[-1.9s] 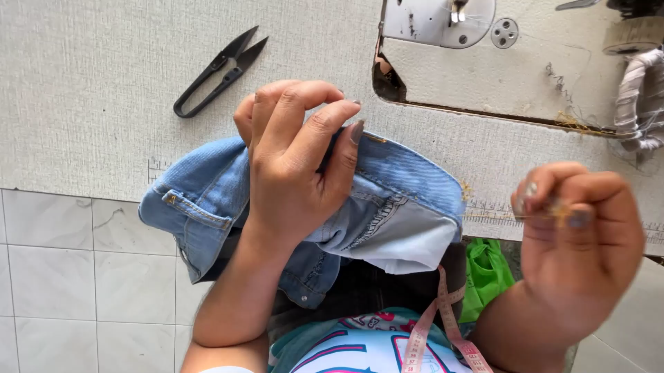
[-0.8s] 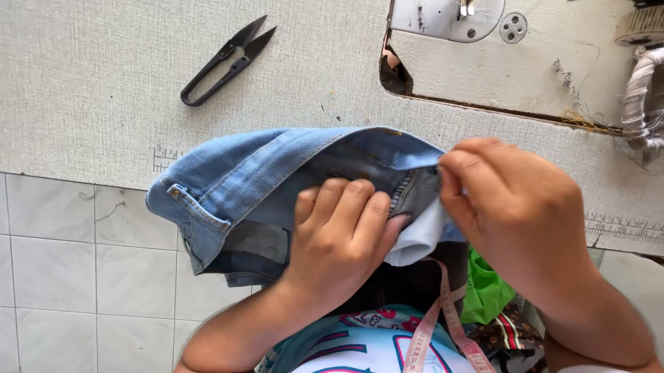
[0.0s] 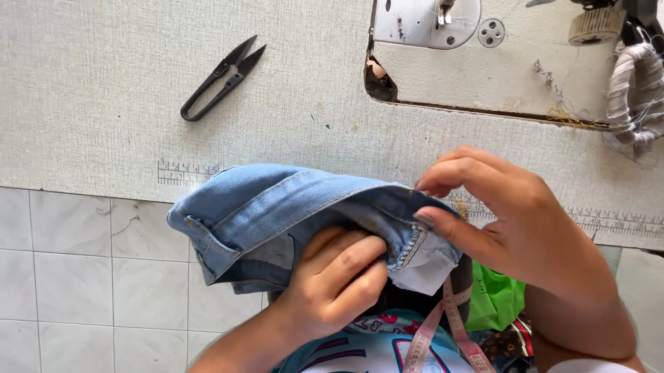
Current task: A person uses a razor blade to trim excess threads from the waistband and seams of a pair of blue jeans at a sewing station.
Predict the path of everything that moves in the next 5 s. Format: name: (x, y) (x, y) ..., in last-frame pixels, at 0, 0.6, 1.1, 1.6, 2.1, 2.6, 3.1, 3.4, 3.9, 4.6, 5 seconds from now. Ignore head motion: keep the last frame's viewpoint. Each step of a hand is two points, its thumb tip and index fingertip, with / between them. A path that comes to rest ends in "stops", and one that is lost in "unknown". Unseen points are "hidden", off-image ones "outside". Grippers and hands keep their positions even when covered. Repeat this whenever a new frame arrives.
light blue jeans: (316, 212) (316, 263) (325, 274) (330, 281) (328, 263) (543, 249) (508, 220) (465, 218) (470, 209) (427, 240) (431, 260)
double-edge razor blade: hidden hidden hidden hidden hidden hidden hidden hidden (509, 284) (439, 193) (444, 167)
left hand: (379, 272)/(381, 270) (389, 323)/(361, 281) (354, 326)/(352, 316) (368, 330)/(370, 324) (422, 313)/(415, 320) outside (631, 229)/(640, 183) (582, 224)/(580, 189) (515, 299)/(525, 282) (426, 194)/(417, 189) (421, 171)/(415, 167)
right hand: (423, 213)/(422, 193) (417, 291)/(419, 233) (425, 284)/(433, 240) (464, 238)/(468, 229) (393, 326)/(410, 296) outside outside outside (491, 285)/(509, 288) (555, 226)/(522, 233) (530, 312)/(512, 309)

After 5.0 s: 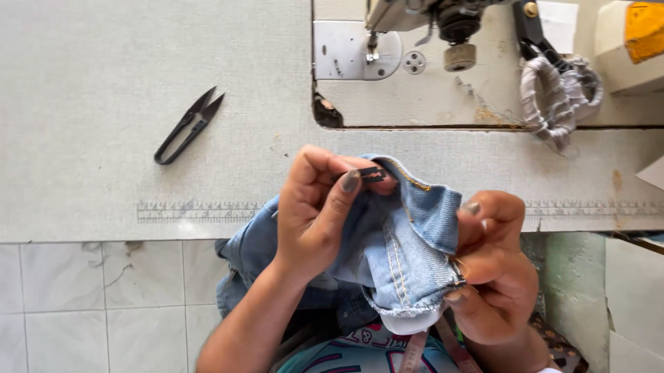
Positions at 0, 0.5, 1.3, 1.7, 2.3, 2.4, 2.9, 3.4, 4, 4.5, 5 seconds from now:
light blue jeans: (358, 249) (333, 215) (323, 221) (322, 222) (315, 225) (316, 226) (319, 226) (319, 240) (352, 253) (361, 273) (387, 270)
double-edge razor blade: (371, 174) (371, 247) hidden hidden (391, 272) (387, 272) (394, 278) (401, 289) (321, 199) (280, 152) (280, 152)
left hand: (352, 179)/(349, 177) (365, 249)/(355, 239) (346, 269)/(359, 263) (348, 269)/(358, 266) (368, 275)/(352, 286) (361, 269)/(349, 276) (363, 271)/(347, 295) (375, 285)/(361, 303) (281, 147)/(267, 113) (475, 281)/(460, 279) (497, 296)/(474, 295)
right hand: (455, 287)/(445, 288) (405, 248)/(400, 245) (401, 268)/(403, 262) (404, 269)/(402, 263) (400, 270)/(402, 264) (405, 268)/(404, 267) (409, 277)/(410, 268) (413, 286)/(419, 276) (489, 261)/(476, 266) (520, 277)/(498, 271) (502, 313)/(485, 312)

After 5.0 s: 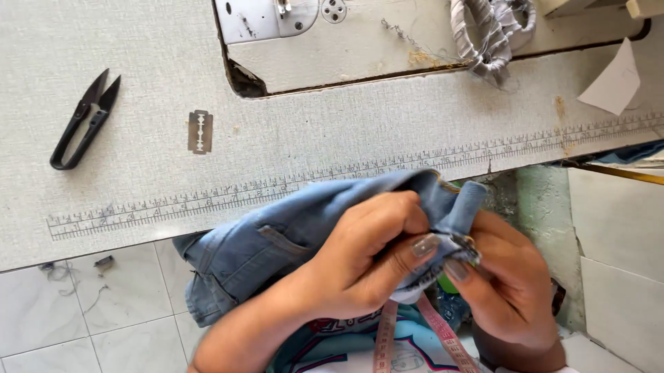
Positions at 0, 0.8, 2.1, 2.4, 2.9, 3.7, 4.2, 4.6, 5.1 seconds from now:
light blue jeans: (311, 238) (249, 262) (266, 246) (267, 242) (296, 242) (300, 243) (293, 236) (296, 236) (299, 233)
double-edge razor blade: (200, 132) (200, 132) (201, 132) (215, 133) (278, 198) (284, 197) (281, 194) (273, 189) hidden
left hand: (429, 243)/(413, 247) (336, 251)/(326, 235) (196, 135)/(172, 128) (214, 137)/(191, 139) (252, 210)/(265, 192) (257, 189)/(265, 204) (260, 198)/(266, 198) (250, 187)/(260, 190) (255, 195)/(271, 189)
right hand: (452, 260)/(438, 262) (366, 220)/(357, 222) (317, 208)/(319, 214) (317, 210)/(320, 214) (317, 210)/(317, 213) (312, 209)/(308, 211) (314, 192)/(310, 195) (314, 192)/(307, 193) (311, 193)/(316, 196)

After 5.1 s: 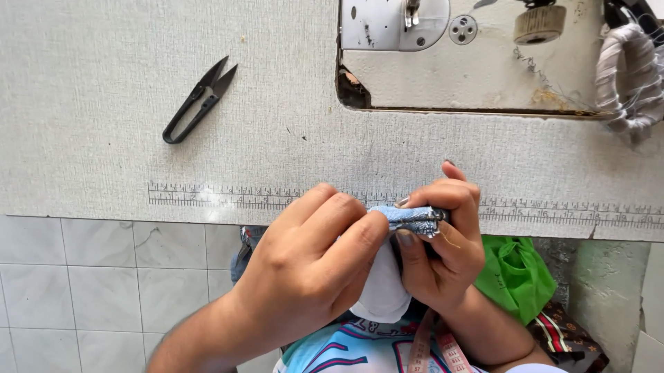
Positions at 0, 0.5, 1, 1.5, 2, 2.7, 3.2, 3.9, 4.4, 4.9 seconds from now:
light blue jeans: (384, 264) (388, 268) (388, 271) (393, 273) (385, 271) (393, 272) (352, 262) (370, 290) (372, 295) (391, 298)
left hand: (371, 234)/(379, 224) (377, 222)/(374, 231) (372, 222)/(357, 248) (382, 217)/(371, 243) (360, 220)/(353, 252) (369, 220)/(363, 248) (312, 170)/(303, 144) (414, 269)/(393, 267) (457, 312)/(420, 302) (475, 290)/(446, 291)
right hand: (407, 229)/(407, 229) (407, 232)/(400, 228) (410, 230)/(406, 229) (410, 230)/(404, 227) (410, 231)/(409, 232) (407, 227)/(403, 227) (427, 236)/(424, 239) (465, 269)/(447, 271) (469, 298)/(460, 312) (483, 305)/(471, 278)

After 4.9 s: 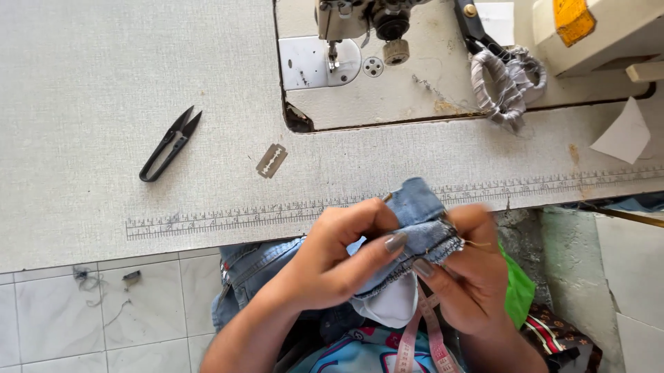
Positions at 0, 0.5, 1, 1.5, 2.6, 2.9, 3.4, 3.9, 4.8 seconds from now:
light blue jeans: (348, 269) (330, 279) (311, 276) (319, 271) (308, 286) (306, 286) (310, 284) (306, 285) (308, 290)
double-edge razor blade: (272, 161) (272, 161) (272, 161) (273, 171) (272, 211) (268, 222) (272, 236) (278, 248) (329, 175)
left hand: (401, 239)/(386, 250) (392, 224)/(404, 220) (272, 201)/(247, 168) (313, 219)/(271, 174) (304, 261)/(271, 217) (292, 254)/(271, 225) (285, 257)/(275, 240) (278, 261)/(279, 255) (325, 176)/(326, 174)
right hand: (423, 264)/(412, 247) (426, 245)/(411, 239) (379, 225)/(371, 230) (380, 221)/(367, 218) (386, 223)/(372, 220) (384, 225)/(371, 222) (399, 220)/(384, 216) (394, 222)/(376, 216) (375, 225)/(365, 227)

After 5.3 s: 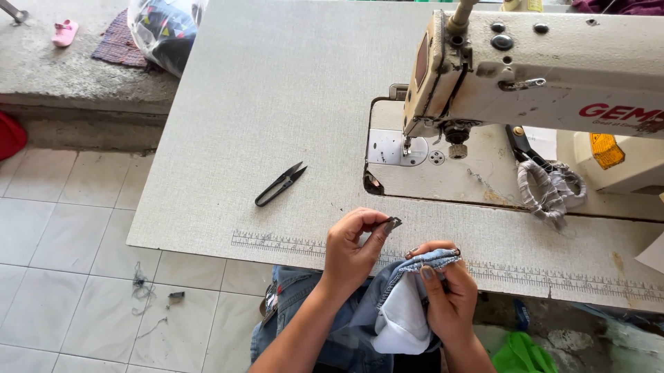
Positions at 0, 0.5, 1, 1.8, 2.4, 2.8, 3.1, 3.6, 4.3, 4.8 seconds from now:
light blue jeans: (361, 311) (368, 330) (368, 343) (394, 279) stops
double-edge razor blade: (390, 223) (388, 222) (379, 217) (405, 230) (413, 226) (416, 226) (417, 224) (415, 223) (413, 224) (409, 224)
left hand: (389, 224)/(389, 223) (388, 225)/(388, 219) (378, 219)/(378, 214) (397, 228)/(400, 227) (404, 225)/(408, 225) (407, 225)/(409, 223) (406, 221)/(410, 219) (400, 221)/(411, 221) (400, 218)/(409, 223) (396, 218)/(402, 224)
right hand: (427, 267)/(415, 267) (437, 273)/(425, 265) (459, 329)/(449, 311) (423, 248)/(413, 241) (422, 251)/(416, 247) (421, 253)/(416, 251) (419, 252)/(415, 248) (418, 254)/(416, 256) stops

